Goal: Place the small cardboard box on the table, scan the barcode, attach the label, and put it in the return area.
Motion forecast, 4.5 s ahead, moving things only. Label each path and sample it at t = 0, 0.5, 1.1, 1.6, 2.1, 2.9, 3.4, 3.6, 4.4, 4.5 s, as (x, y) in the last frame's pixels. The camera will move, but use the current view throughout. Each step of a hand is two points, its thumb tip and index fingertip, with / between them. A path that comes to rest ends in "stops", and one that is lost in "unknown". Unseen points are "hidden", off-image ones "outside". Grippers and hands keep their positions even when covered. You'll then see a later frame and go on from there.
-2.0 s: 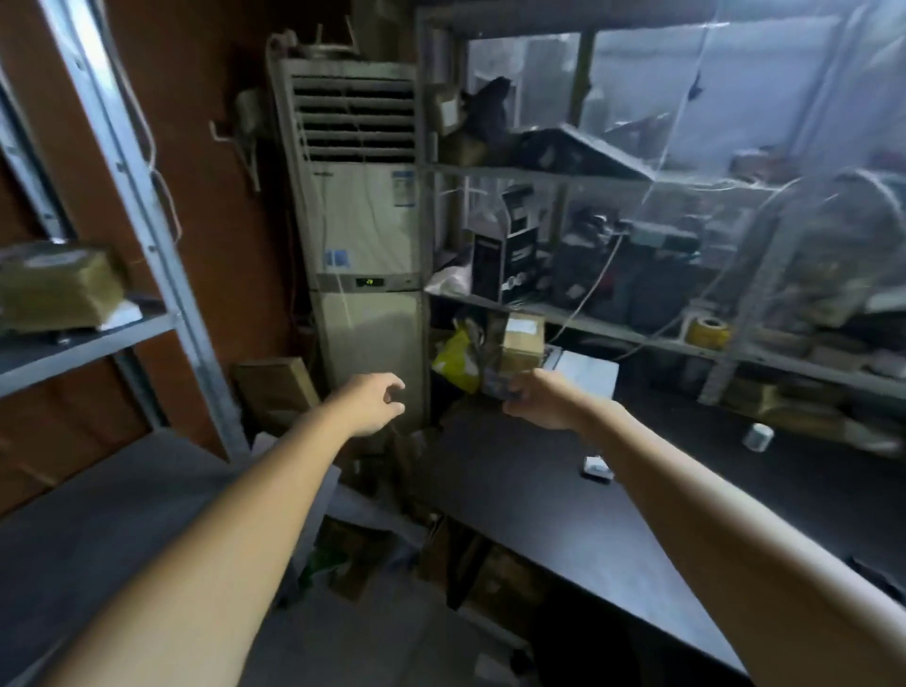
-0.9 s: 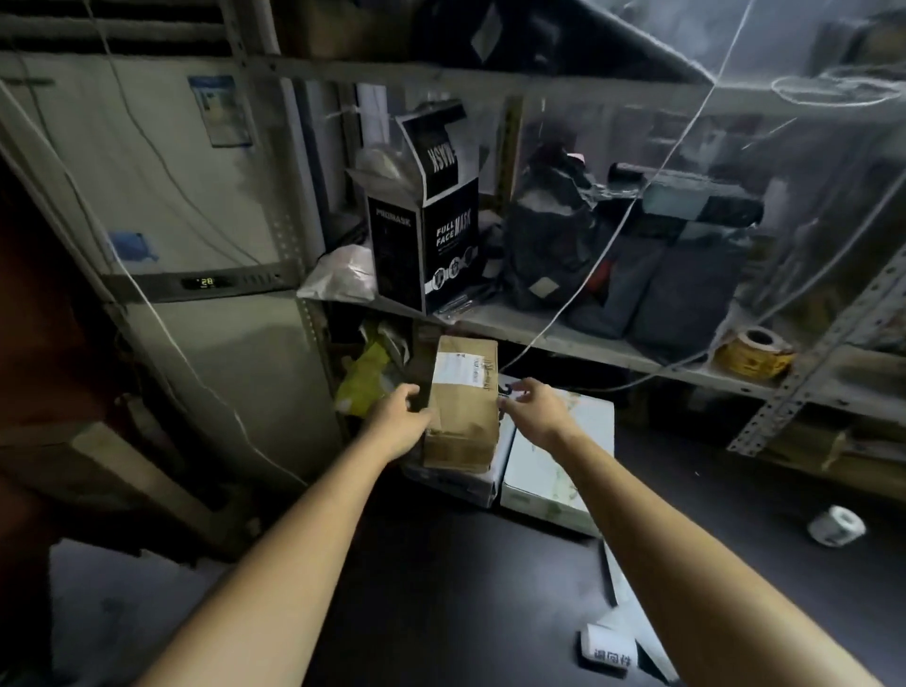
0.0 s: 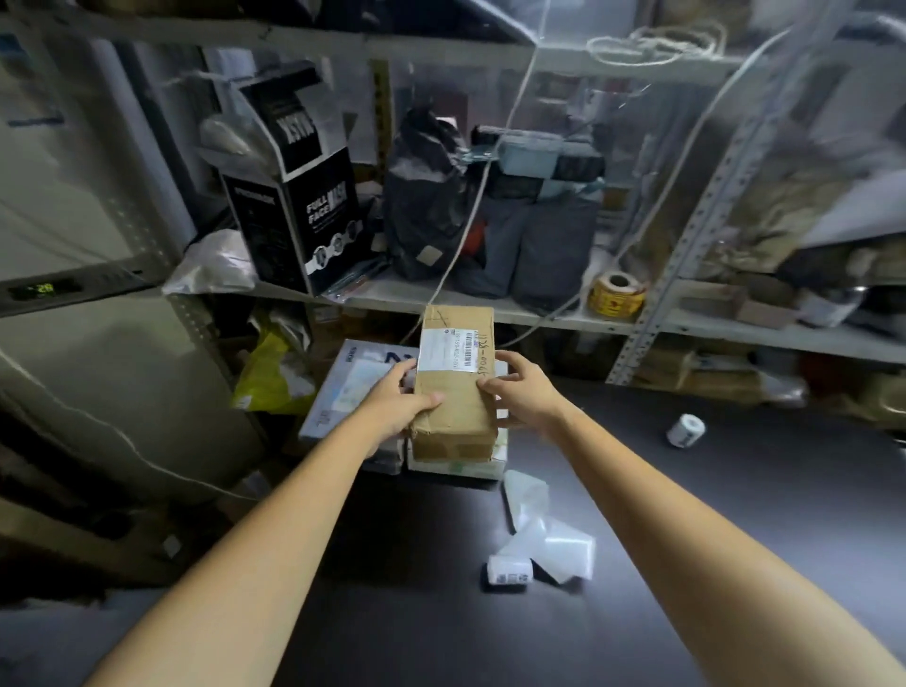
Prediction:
small brown cardboard box: (456, 382) (683, 523) (708, 559) (706, 550) (703, 550) (706, 547) stops
black barcode scanner: outside outside outside outside (889, 679) (845, 516) (854, 511) (847, 508) (870, 644) (859, 650)
left hand: (444, 396)/(420, 358) (686, 551)/(645, 496) (714, 591)/(679, 536) (704, 575)/(675, 524) (704, 581)/(672, 528) (719, 593)/(675, 537) (717, 593)/(675, 537) (717, 592)/(676, 537) (722, 595)/(682, 543) (722, 594)/(682, 543)
right hand: (479, 378)/(488, 355) (742, 537)/(732, 500) (755, 571)/(747, 537) (857, 616)/(850, 601) outside (836, 538)/(832, 522) (852, 533)/(847, 517) (847, 531)/(842, 516) (843, 638)/(859, 647) (842, 647)/(851, 636)

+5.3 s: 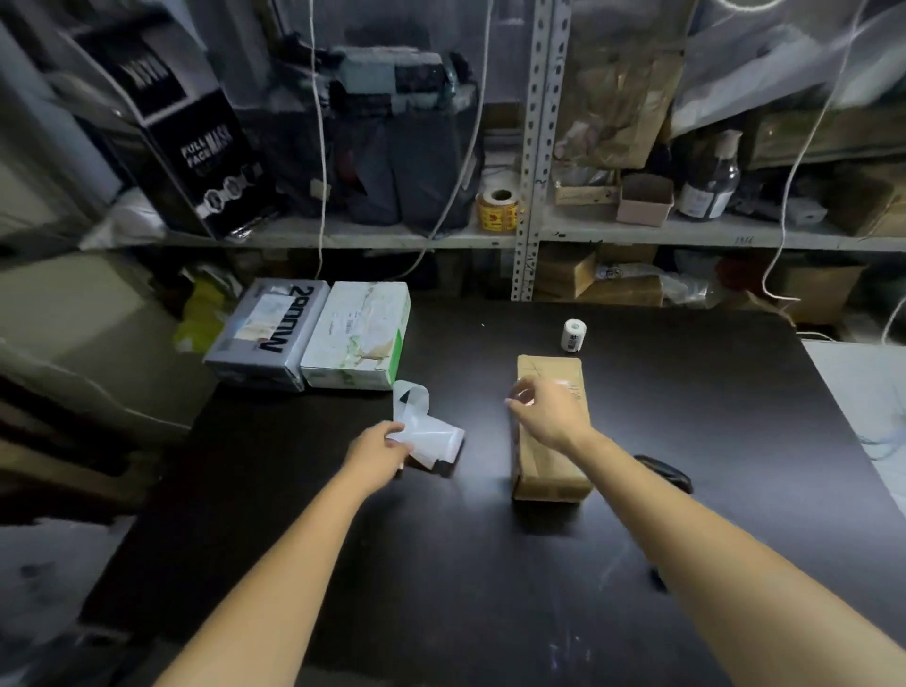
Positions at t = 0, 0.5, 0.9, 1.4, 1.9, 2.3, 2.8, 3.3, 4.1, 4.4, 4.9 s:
small brown cardboard box: (551, 446) (551, 446) (551, 446) (551, 446) (551, 446) (551, 446) (551, 446) (551, 446) (549, 424) stops
white label backing strip: (422, 429) (416, 432) (411, 423) (410, 429) (402, 441) (406, 433) (409, 432) (414, 429) (417, 420) stops
white return label sticker: hidden (375, 452) (381, 418) (389, 412) (387, 417) (404, 400) (445, 382) (490, 373) (576, 431) (565, 427) (561, 437)
left hand: (407, 445)/(405, 427) (363, 463)/(360, 462) (365, 432)/(365, 424) (378, 408)/(380, 404) (378, 415)/(383, 407) (368, 420)/(373, 411) (364, 428)/(370, 421) (392, 403)/(394, 389) (522, 440)/(514, 411) stops
right hand: (508, 401)/(511, 392) (386, 459)/(401, 465) (393, 413)/(405, 433) (381, 396)/(384, 398) (390, 398)/(386, 407) (408, 382)/(409, 389) (461, 363)/(461, 373) (506, 378)/(496, 379) (586, 429)/(589, 423) (578, 420)/(581, 425) (569, 440)/(580, 440)

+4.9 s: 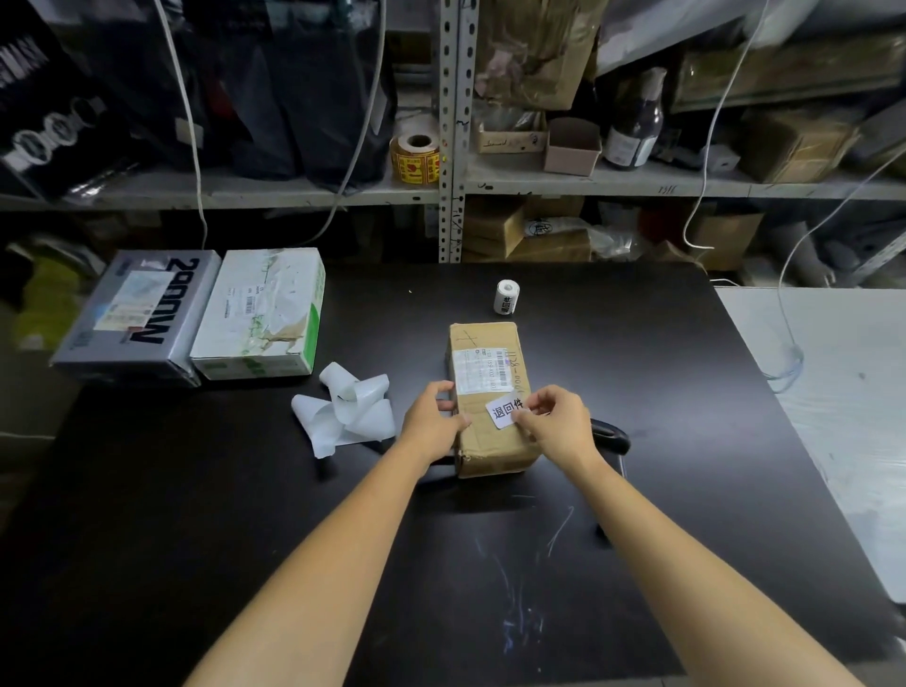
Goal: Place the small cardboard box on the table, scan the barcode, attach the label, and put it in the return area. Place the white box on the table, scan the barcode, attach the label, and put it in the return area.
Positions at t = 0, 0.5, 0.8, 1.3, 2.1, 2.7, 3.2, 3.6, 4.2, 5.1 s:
small brown cardboard box: (493, 398) (494, 398) (491, 406) (276, 561) hidden hidden outside outside outside hidden
white return label sticker: (505, 411) (506, 410) (502, 414) (320, 509) hidden outside outside outside outside hidden
left hand: (466, 417)/(454, 387) (464, 417)/(451, 385) (461, 427)/(451, 396) (265, 567)/(204, 510) unknown
right hand: (514, 413)/(525, 412) (523, 406)/(527, 398) (516, 408)/(519, 392) (323, 492)/(318, 446) unknown

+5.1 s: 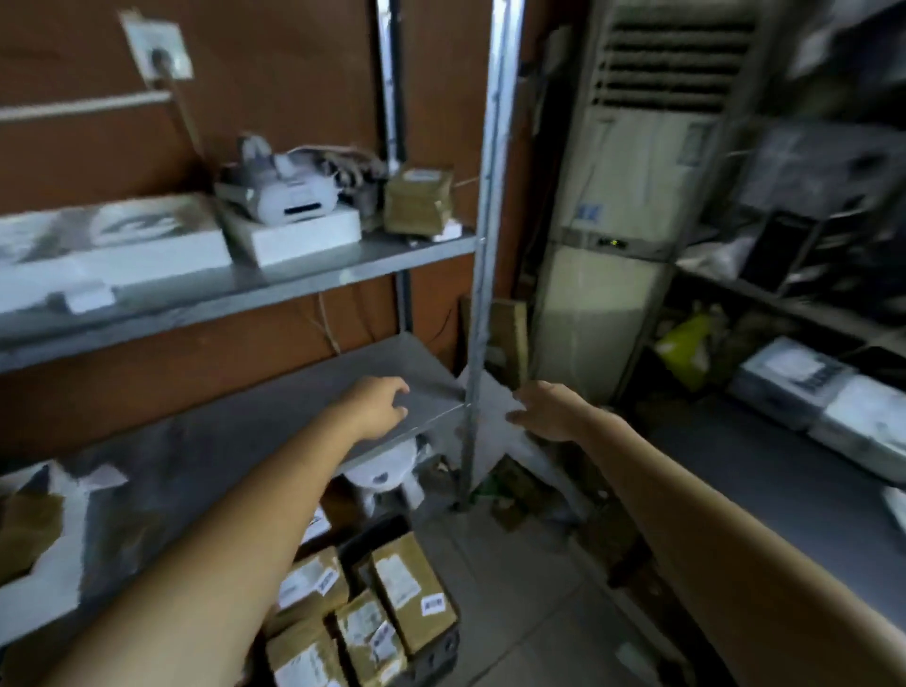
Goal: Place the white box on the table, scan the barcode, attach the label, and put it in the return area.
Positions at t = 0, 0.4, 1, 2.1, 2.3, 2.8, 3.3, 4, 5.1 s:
white box with green tape: (864, 422) (864, 422) (864, 422) (870, 446) (899, 439) outside outside outside outside
left hand: (408, 406)/(405, 387) (747, 388)/(738, 366) outside (886, 432)/(868, 405) outside/(888, 392) outside outside outside outside
right hand: (505, 413)/(514, 402) (890, 426)/(893, 420) outside outside outside outside outside outside outside

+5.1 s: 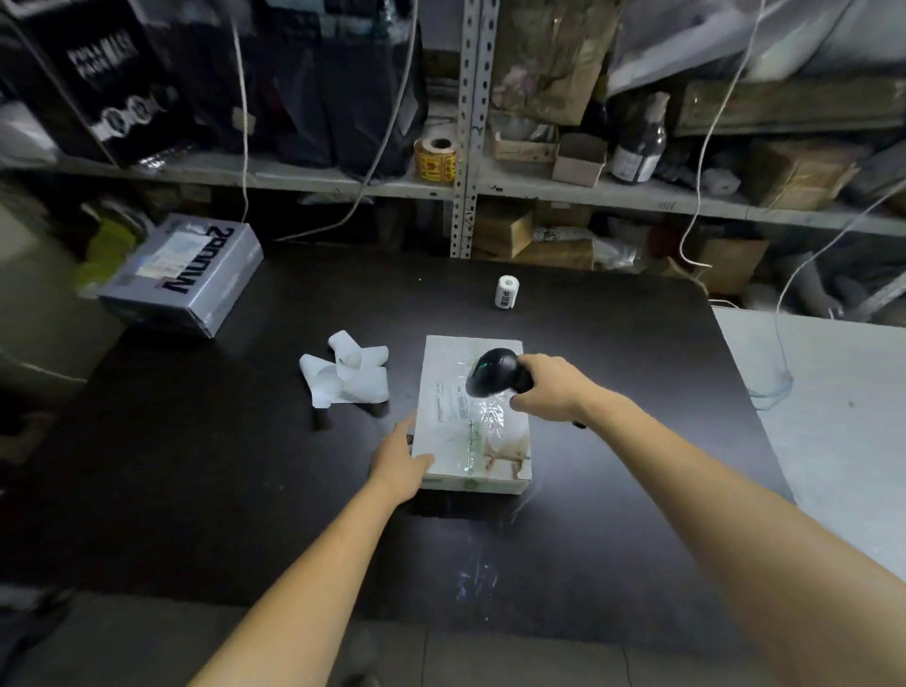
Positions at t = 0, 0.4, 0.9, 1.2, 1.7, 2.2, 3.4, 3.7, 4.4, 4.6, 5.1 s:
black barcode scanner: (505, 374) (506, 370) (503, 366) (500, 366) (503, 360) (590, 443) stops
white label backing strip: (345, 373) (345, 373) (345, 373) (345, 373) (345, 373) (345, 373) (345, 373) (341, 376) (348, 337) (358, 332) (345, 350)
white return label sticker: hidden hidden hidden hidden hidden hidden hidden hidden (315, 382) (320, 354) (310, 363)
left hand: (428, 456)/(418, 412) (426, 452)/(420, 412) (426, 450)/(419, 411) (425, 451)/(418, 411) (426, 452)/(419, 412) (428, 452)/(420, 411) (288, 378)/(284, 366) (306, 378)/(307, 371) (321, 371)/(319, 365) (303, 370)/(294, 373) (305, 384)/(310, 381)
right hand: (517, 403)/(513, 386) (533, 384)/(533, 375) (530, 380)/(523, 369) (521, 384)/(524, 369) (514, 386)/(513, 359) (572, 441)/(587, 450) (337, 354)/(348, 357) (319, 369)/(327, 378) (363, 300)/(365, 295) (391, 286)/(393, 276) (365, 281)/(364, 272)

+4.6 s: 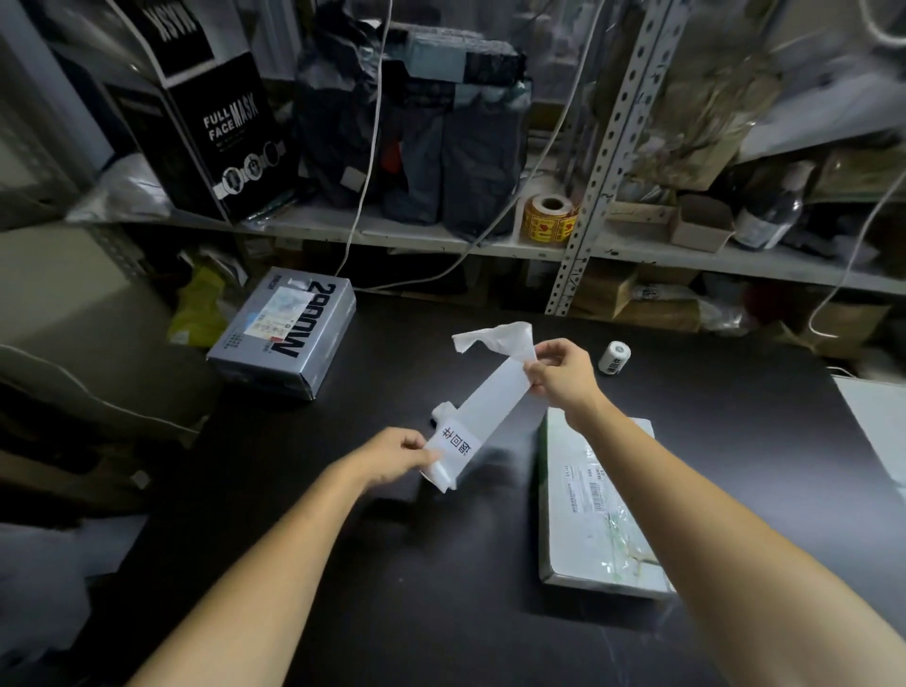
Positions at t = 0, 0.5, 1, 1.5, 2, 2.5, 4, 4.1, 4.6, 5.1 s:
white box with green tape: (600, 503) (600, 503) (600, 503) (600, 503) (600, 503) (600, 503) (610, 493) (611, 481) (393, 627) hidden
white label backing strip: (478, 407) (461, 423) (440, 456) (432, 452) (421, 435) (417, 452) stops
white return label sticker: (456, 441) (446, 449) (458, 434) (433, 412) (480, 398) (611, 432) (650, 527) (652, 517) (478, 652) hidden
left hand: (437, 457)/(430, 462) (443, 475)/(441, 467) (446, 446)/(444, 441) (435, 427)/(434, 414) (406, 446)/(414, 426) (520, 459)/(506, 426) (569, 524)/(552, 474) (569, 520)/(551, 467) outside unknown
right hand: (529, 367)/(532, 357) (503, 362)/(503, 352) (453, 425)/(451, 424) (431, 411)/(443, 421) (499, 383)/(484, 379) (613, 426)/(627, 440) (661, 519)/(664, 486) (663, 507)/(664, 472) (502, 647)/(473, 577) unknown

